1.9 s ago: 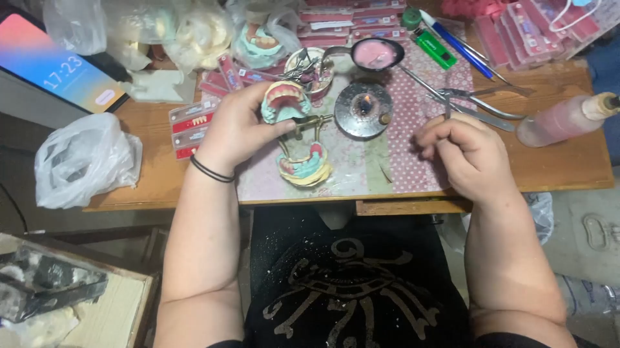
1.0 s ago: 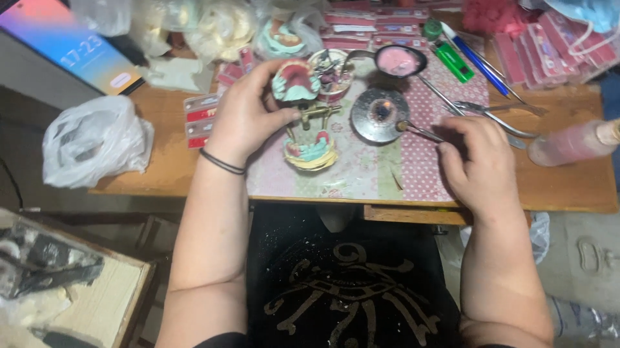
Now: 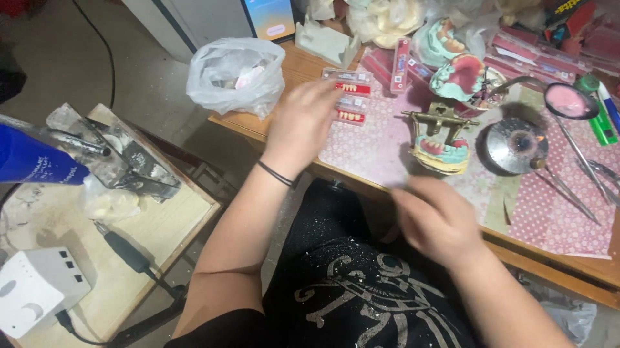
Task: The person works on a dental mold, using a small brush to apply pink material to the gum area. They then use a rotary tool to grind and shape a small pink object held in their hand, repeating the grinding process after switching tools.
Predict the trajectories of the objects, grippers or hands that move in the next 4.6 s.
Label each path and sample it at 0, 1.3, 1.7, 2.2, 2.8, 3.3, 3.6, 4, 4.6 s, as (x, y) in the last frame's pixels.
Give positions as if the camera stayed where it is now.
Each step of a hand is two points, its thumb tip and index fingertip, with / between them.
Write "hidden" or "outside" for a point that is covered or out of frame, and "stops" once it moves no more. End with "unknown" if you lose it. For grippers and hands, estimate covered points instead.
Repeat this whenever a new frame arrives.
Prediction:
gray rotary handpiece: (126, 251) (126, 251) (126, 251) (126, 251) (126, 251) (126, 251) (110, 246) (119, 309) (180, 265)
small artificial tooth: hidden hidden hidden (358, 136) (339, 228) hidden hidden hidden hidden
red case of denture teeth: (349, 82) (361, 83) (362, 83) (347, 83) (347, 83) (347, 83) (347, 83) hidden hidden
left hand: (332, 112)/(343, 92) (347, 96)/(348, 85) (352, 98)/(350, 87) (363, 126)/(355, 121) (342, 238)/(341, 232) (164, 238)/(163, 238) (140, 245)/(144, 243) (146, 315)/(147, 310) (78, 305)/(88, 293)
right hand: (401, 204)/(395, 189) (342, 140)/(354, 125) (344, 139)/(354, 126) (361, 146)/(347, 135) (338, 225)/(341, 233) (264, 251)/(222, 224) (236, 284)/(215, 267) (129, 298)/(134, 312) (174, 233)/(170, 246)

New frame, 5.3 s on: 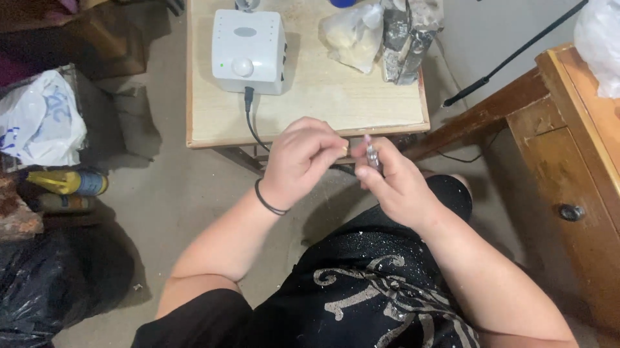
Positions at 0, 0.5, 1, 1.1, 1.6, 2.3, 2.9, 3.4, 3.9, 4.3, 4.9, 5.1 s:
gray rotary handpiece: (375, 164) (376, 176) (374, 176) (374, 177) stops
small artificial tooth: (346, 148) (361, 169) (360, 169) (360, 170) (362, 172) stops
left hand: (344, 148)/(343, 149) (360, 170)/(359, 172) (357, 168)/(356, 172) (359, 169)/(356, 174) (359, 170)/(358, 176) (361, 171)/(360, 177) (366, 173)/(361, 178) stops
right hand: (360, 167)/(355, 156) (356, 175)/(375, 185) (356, 173)/(370, 185) (356, 174)/(369, 185) (359, 176)/(369, 181) (358, 178)/(375, 182) (359, 174)/(369, 186) (359, 179)/(374, 185) stops

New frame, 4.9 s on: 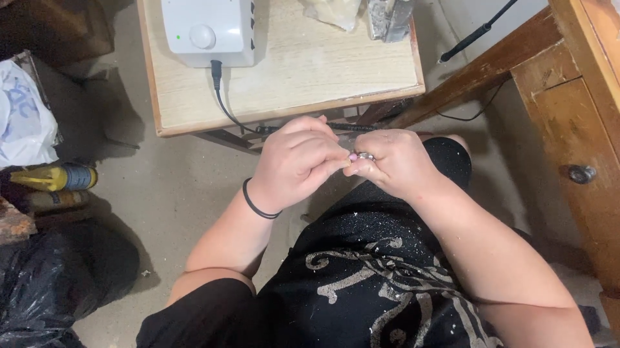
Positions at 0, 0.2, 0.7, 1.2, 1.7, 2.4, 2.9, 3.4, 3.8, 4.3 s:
gray rotary handpiece: (365, 157) (364, 157) (366, 158) (365, 158) (392, 147) (385, 145) (380, 154) (388, 156) (395, 144) (383, 142)
small artificial tooth: (348, 158) (347, 157) (350, 157) (349, 157) (350, 149) (355, 149) (354, 148) (353, 149) (355, 144) (355, 143)
left hand: (349, 157)/(346, 160) (348, 158)/(343, 161) (350, 159)/(348, 161) (349, 156)/(345, 160) (346, 152)/(346, 147) (354, 155)/(355, 147) (352, 150)/(348, 148) (349, 144)/(353, 148) (352, 154)/(355, 145) (354, 146)/(354, 145)
right hand: (345, 163)/(365, 161) (344, 163)/(366, 162) (345, 162)/(366, 165) (345, 157)/(362, 165) (358, 153)/(355, 159) (361, 153)/(359, 157) (362, 152)/(365, 149) (357, 144)/(354, 149) (361, 145)/(362, 143) (363, 136)/(355, 134)

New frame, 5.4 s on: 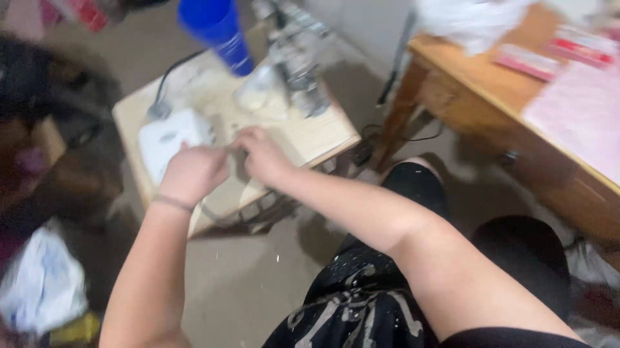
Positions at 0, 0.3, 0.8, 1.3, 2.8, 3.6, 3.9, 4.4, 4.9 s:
gray rotary handpiece: (242, 159) (257, 157) stops
left hand: (231, 165)/(218, 163) (256, 142)/(249, 152) (619, 117)/(594, 118) outside outside outside outside outside outside
right hand: (250, 157)/(235, 147) (393, 153)/(375, 141) outside outside outside outside outside outside outside

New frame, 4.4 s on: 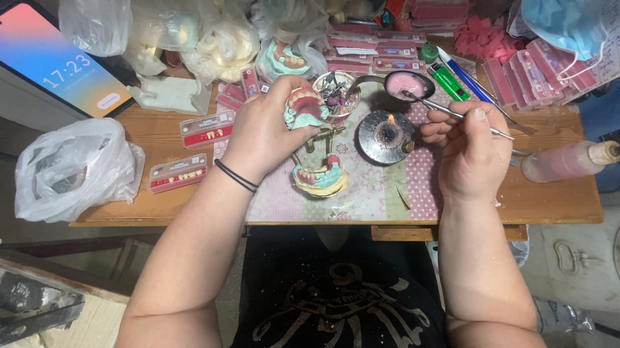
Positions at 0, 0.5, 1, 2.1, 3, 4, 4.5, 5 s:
thin metal wax tool: (459, 116) (457, 116) (455, 118) (447, 139) (395, 206) (452, 173) (445, 158) (449, 154)
right hand: (475, 108)/(455, 108) (472, 112)/(456, 109) (473, 111)/(453, 111) (468, 131)/(446, 134) (407, 212)/(393, 204) (470, 194)/(449, 174) (454, 162)/(449, 155) (405, 175)/(433, 134)

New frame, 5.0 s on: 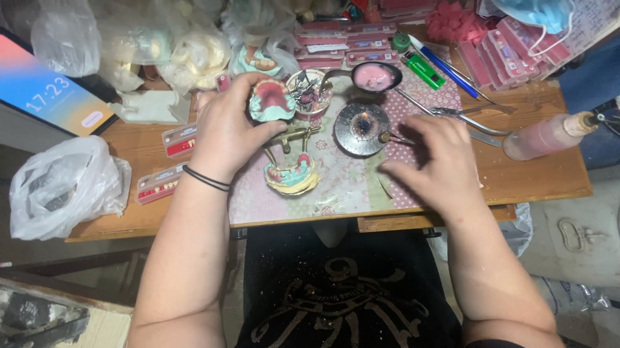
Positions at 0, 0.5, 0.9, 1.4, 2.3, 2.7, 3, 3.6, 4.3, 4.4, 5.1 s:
small artificial tooth: hidden hidden hidden hidden hidden hidden hidden hidden hidden (249, 164) (283, 151)
round metal alcohol burner: (361, 130) (367, 118) (368, 108) (362, 107) stops
left hand: (283, 130)/(267, 79) (283, 130)/(267, 79) (282, 130)/(263, 80) (284, 125)/(263, 83) (285, 127)/(262, 83) (285, 127)/(263, 82) (286, 128)/(264, 81) (216, 155)/(220, 163) (229, 168)/(227, 174) (242, 164)/(250, 162) (272, 158)/(268, 145)
right hand: (380, 165)/(403, 122) (356, 146)/(391, 100) (360, 133)/(399, 89) (427, 25)/(436, 24) (380, 77)/(373, 65) (392, 75)/(393, 66) (412, 63)/(415, 55) (399, 154)/(423, 128) (370, 167)/(369, 169) (328, 180)/(323, 172) (291, 151)/(296, 154)

